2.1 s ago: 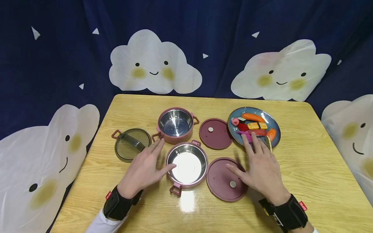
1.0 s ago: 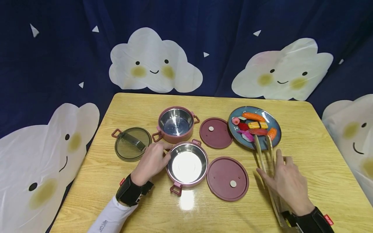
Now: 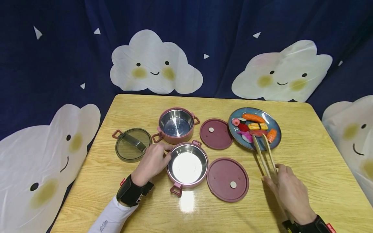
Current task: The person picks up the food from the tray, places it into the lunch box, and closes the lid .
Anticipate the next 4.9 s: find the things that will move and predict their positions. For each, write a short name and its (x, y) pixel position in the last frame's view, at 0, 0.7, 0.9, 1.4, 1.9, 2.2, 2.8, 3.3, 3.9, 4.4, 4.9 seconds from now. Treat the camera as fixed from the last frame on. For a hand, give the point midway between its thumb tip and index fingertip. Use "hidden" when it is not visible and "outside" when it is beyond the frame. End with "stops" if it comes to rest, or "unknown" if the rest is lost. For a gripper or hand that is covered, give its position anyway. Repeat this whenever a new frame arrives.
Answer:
cream food tongs: (271, 172) (278, 161) (278, 157) (279, 149) (283, 138) (284, 133) (280, 120) stops
right hand: (272, 172) (278, 162) (279, 158) (280, 149) (282, 140) (280, 136) (275, 124) (271, 124) (270, 122) (276, 121) (273, 123)

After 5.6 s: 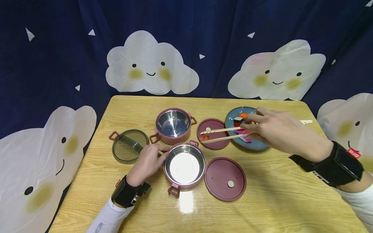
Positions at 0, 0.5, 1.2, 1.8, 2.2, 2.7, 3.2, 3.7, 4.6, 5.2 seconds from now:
cream food tongs: (251, 130) (234, 141) (216, 148) (212, 148) (212, 148) (220, 147) (243, 134) (265, 124) (277, 117) (277, 122)
small round pink sushi: (205, 137) (193, 149) (181, 160) (179, 157) (179, 156) (178, 160) stops
right hand: (248, 133) (232, 143) (217, 149) (212, 148) (211, 146) (219, 147) (241, 136) (261, 130) (278, 121) (276, 124)

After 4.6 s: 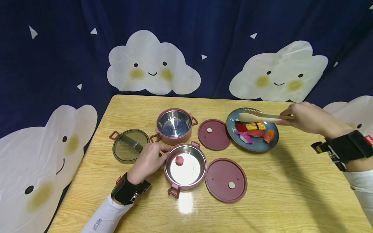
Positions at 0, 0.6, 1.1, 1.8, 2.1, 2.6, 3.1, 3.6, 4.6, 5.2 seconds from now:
cream food tongs: (279, 118) (279, 123) (278, 122) (274, 120) (275, 119) (272, 124) (264, 133) (254, 143) (227, 151) (222, 150)
green-centered seaweed sushi roll: (239, 122) (239, 122) (238, 121) (237, 120) (236, 118) (226, 121) (215, 132) (202, 146) (191, 158) (188, 159)
right hand: (280, 122) (278, 125) (276, 125) (276, 125) (276, 124) (273, 129) (265, 138) (251, 148) (228, 152) (224, 150)

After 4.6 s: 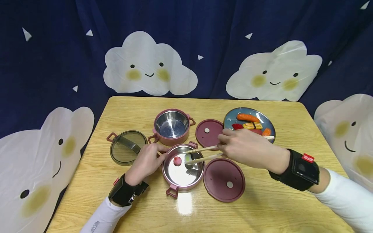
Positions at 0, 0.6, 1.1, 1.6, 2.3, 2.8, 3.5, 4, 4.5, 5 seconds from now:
cream food tongs: (224, 150) (220, 149) (217, 150) (215, 151) (225, 147) (255, 129) (280, 128) (284, 134) (283, 138) (280, 138)
right hand: (226, 151) (221, 149) (219, 151) (218, 150) (227, 150) (253, 133) (277, 134) (284, 138) (283, 142) (282, 144)

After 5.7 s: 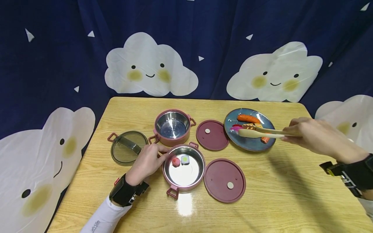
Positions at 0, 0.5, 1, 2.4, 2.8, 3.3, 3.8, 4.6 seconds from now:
cream food tongs: (284, 135) (274, 137) (262, 142) (218, 157) (217, 158) (217, 158) (217, 159) (230, 153)
magenta nigiri sushi: (239, 129) (225, 134) (208, 142) (181, 167) stops
right hand: (285, 140) (275, 140) (259, 145) (221, 161) (219, 160) (219, 161) (218, 161) (230, 155)

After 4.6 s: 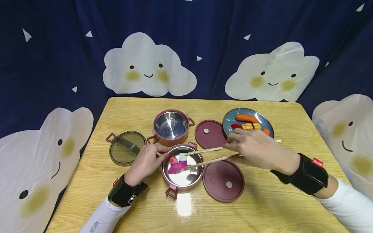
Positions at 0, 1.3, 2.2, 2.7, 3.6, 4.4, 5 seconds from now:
cream food tongs: (228, 152) (288, 128) (295, 127) (294, 125) (288, 125) (291, 125) (276, 131)
dull red tuna nigiri sushi: (250, 132) (250, 132) (250, 132) (250, 132) (249, 135) (244, 133) (226, 142)
right hand: (228, 155) (282, 133) (292, 131) (292, 129) (285, 128) (287, 129) (272, 134)

